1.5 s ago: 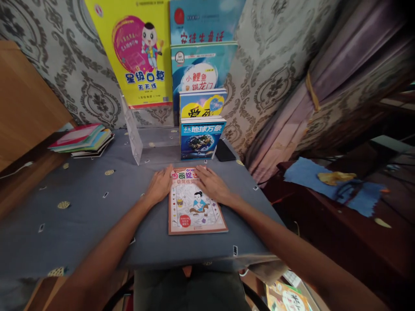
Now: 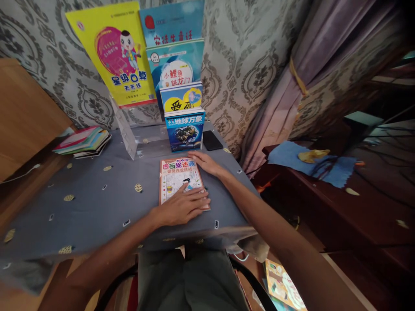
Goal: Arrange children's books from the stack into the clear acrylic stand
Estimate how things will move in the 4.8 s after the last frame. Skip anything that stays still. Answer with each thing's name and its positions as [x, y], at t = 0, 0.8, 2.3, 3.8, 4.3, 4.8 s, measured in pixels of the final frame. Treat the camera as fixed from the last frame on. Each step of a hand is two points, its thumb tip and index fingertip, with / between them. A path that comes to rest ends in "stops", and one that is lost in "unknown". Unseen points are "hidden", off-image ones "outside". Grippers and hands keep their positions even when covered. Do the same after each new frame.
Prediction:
orange-bordered children's picture puzzle book: [182, 183] [183, 184] [182, 184] [170, 183] [158, 190] [157, 190]
left hand: [203, 210]/[211, 203] [165, 177]/[169, 167] [165, 177]/[167, 168] [161, 170]/[164, 165] [178, 174]/[174, 169] [183, 181]/[177, 171]
right hand: [191, 156]/[186, 153] [178, 178]/[174, 169] [190, 197]/[188, 178] [192, 163]/[188, 157] [192, 158]/[185, 156] [191, 158]/[185, 157]

